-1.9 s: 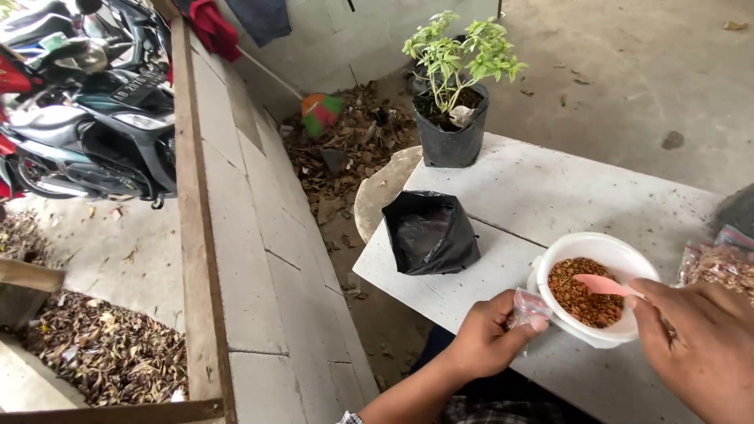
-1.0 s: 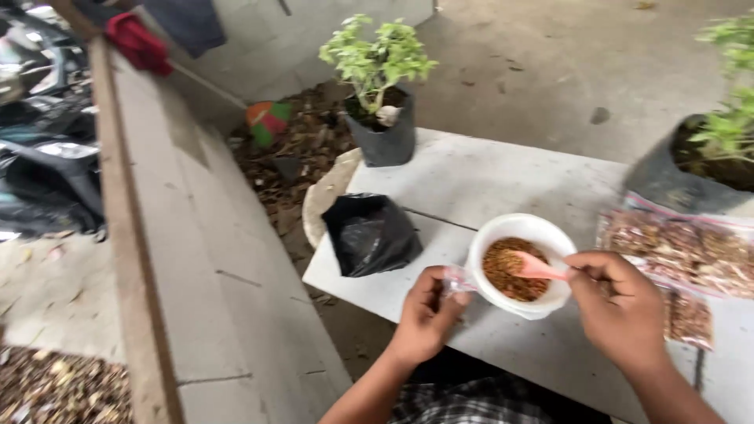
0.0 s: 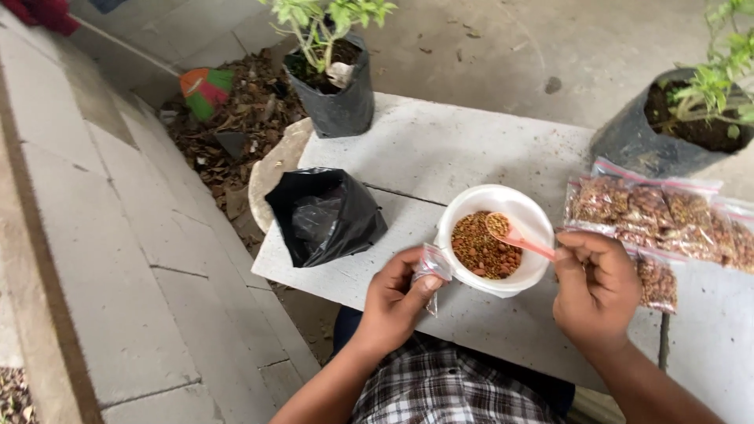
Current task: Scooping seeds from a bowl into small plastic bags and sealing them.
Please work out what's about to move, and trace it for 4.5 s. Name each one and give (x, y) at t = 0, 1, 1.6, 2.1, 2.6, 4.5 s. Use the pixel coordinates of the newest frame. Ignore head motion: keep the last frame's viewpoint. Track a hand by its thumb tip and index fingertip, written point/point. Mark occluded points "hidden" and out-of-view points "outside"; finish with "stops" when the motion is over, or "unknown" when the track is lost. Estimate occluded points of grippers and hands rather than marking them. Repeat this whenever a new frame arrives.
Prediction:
pink plastic spoon: (515, 238) (490, 254) (475, 267) (462, 275) (457, 268) (521, 234)
left hand: (436, 279)/(437, 254) (440, 285)/(437, 256) (441, 289)/(442, 260) (443, 291)/(440, 266) (442, 292)/(440, 271) (439, 293)/(433, 257)
right hand: (565, 251)/(565, 235) (538, 248)/(539, 228) (511, 269)/(510, 231) (488, 272)/(486, 253) (487, 263)/(493, 261) (562, 214)/(567, 201)

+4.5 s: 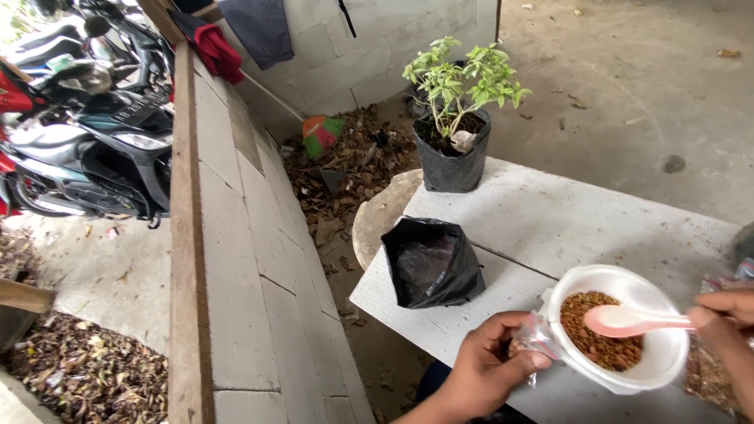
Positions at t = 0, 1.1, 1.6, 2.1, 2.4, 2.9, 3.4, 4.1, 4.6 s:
pink plastic spoon: (636, 320) hidden hidden (628, 319) (630, 319) (590, 328) (583, 337) (563, 328) (644, 298)
small clear zip bag: (533, 342) (535, 336) (538, 338) (525, 338) (522, 334) (531, 341) (529, 346) (529, 341) (513, 324)
left hand: (544, 359)/(539, 321) (546, 347)/(541, 319) (549, 354)/(546, 326) (548, 357)/(541, 324) (547, 349)/(538, 327) (556, 357)/(551, 339) (558, 364)/(550, 337) (553, 360)/(546, 335) (525, 339)/(523, 298)

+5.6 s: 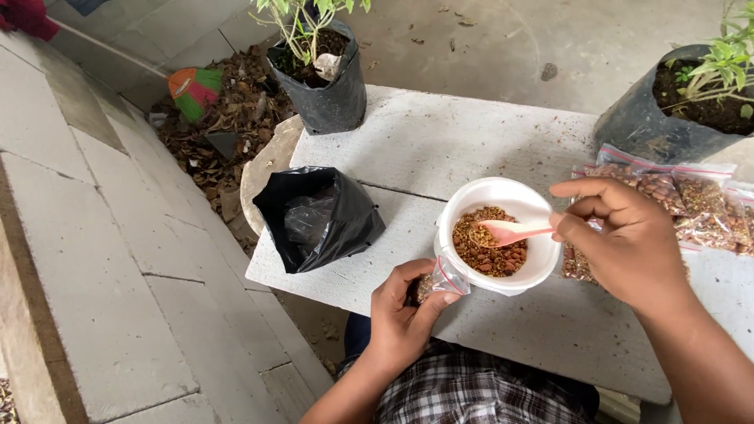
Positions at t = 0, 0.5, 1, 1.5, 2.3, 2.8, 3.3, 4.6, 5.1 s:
pink plastic spoon: (515, 231) (510, 238) (504, 263) (495, 276) (528, 214) (504, 229) (512, 226) (480, 277) (508, 226)
small clear zip bag: (442, 281) (442, 283) (442, 283) (442, 285) (423, 273) (434, 276) (435, 276) (436, 278) (424, 270)
left hand: (452, 296)/(433, 267) (456, 298)/(437, 261) (459, 301)/(439, 261) (459, 302)/(440, 262) (435, 287)/(414, 264) (443, 289)/(424, 260) (445, 290)/(427, 252) (450, 293)/(433, 255) (441, 283)/(420, 249)
right hand: (557, 214)/(555, 189) (556, 221)/(555, 193) (549, 250)/(550, 214) (533, 273)/(534, 240) (559, 223)/(551, 207) (541, 233)/(536, 203) (558, 212)/(559, 191) (510, 289)/(506, 274) (541, 232)/(536, 222)

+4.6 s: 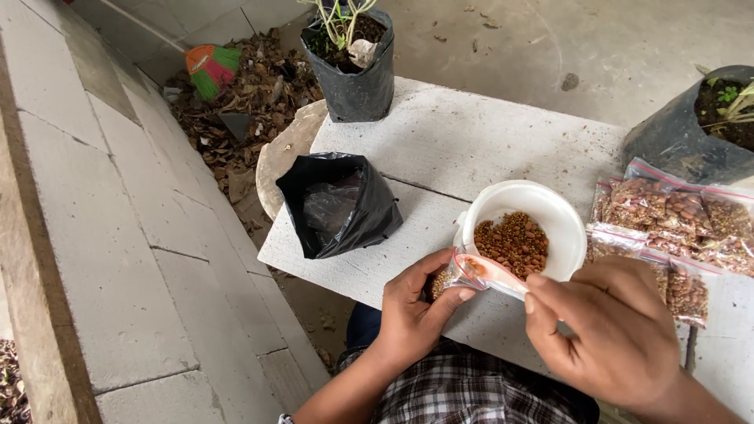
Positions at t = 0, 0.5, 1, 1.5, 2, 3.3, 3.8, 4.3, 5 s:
pink plastic spoon: (503, 278) (532, 230) (530, 196) stops
small clear zip bag: (456, 276) (446, 266) (456, 289) (571, 326) (560, 325) (538, 311) stops
left hand: (469, 292)/(454, 252) (463, 281)/(443, 244) (477, 318)/(446, 268) (538, 352)/(530, 315) (573, 313)/(574, 297) (547, 289)/(550, 288) (549, 291)/(550, 291) (550, 292)/(547, 295) (547, 294)/(543, 295)
right hand: (536, 292)/(535, 277) (569, 239)/(565, 228) (515, 323)/(528, 267) (610, 341)/(609, 339) (570, 310)/(564, 318) (553, 299)/(542, 292) stops

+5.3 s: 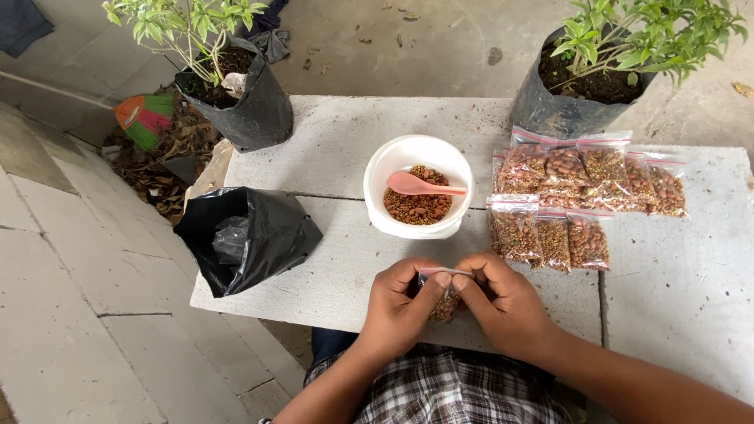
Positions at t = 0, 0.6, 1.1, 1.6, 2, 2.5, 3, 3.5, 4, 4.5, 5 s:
small clear zip bag: (444, 296) (443, 301) (443, 302) (445, 307) (445, 305) (442, 311) (444, 308) (444, 306) (440, 316) (442, 315) (461, 305)
left hand: (445, 277)/(444, 277) (445, 279)/(445, 282) (444, 280)/(444, 282) (446, 280)/(443, 287) (443, 279)/(438, 285) (442, 280)/(437, 291) (443, 283)/(442, 287) (442, 283)/(441, 288) (441, 285)/(439, 299) (441, 288)/(443, 295) (433, 287)/(442, 278)
right hand: (458, 280)/(457, 279) (459, 282)/(458, 284) (456, 286)/(457, 285) (456, 286)/(459, 291) (451, 282)/(451, 284) (450, 285)/(453, 292) (455, 285)/(461, 292) (457, 285)/(456, 287) (450, 292)/(457, 301) (453, 297)/(482, 313) (468, 290)/(466, 296)

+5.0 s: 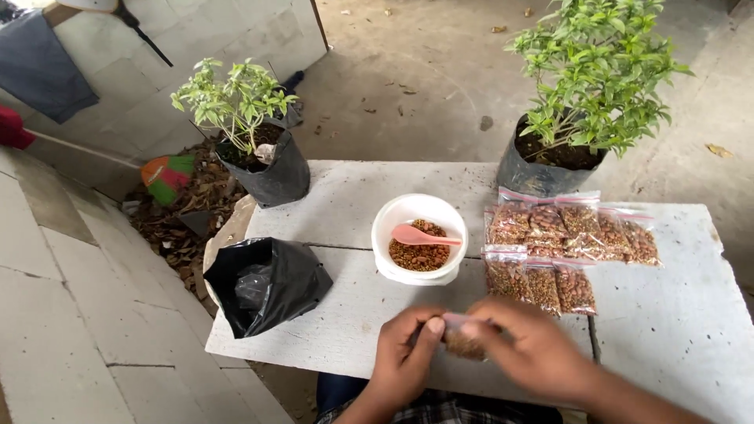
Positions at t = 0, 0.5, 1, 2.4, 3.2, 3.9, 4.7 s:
small clear zip bag: (465, 338) (549, 283) (543, 281) (541, 289) stops
small clear zip bag: hidden hidden hidden (241, 262) (445, 335) (426, 301) (442, 365)
left hand: (440, 325)/(447, 318) (456, 324)/(461, 321) (458, 323)/(462, 323) (241, 257)/(233, 266) (438, 368)/(435, 342) (429, 329)/(431, 335) (424, 355)/(437, 326)
right hand: (471, 328)/(470, 335) (545, 260)/(547, 273) (538, 291)/(529, 269) (474, 358)/(463, 357) (445, 308)/(442, 306) (438, 338)/(433, 339) (436, 348)/(437, 344)

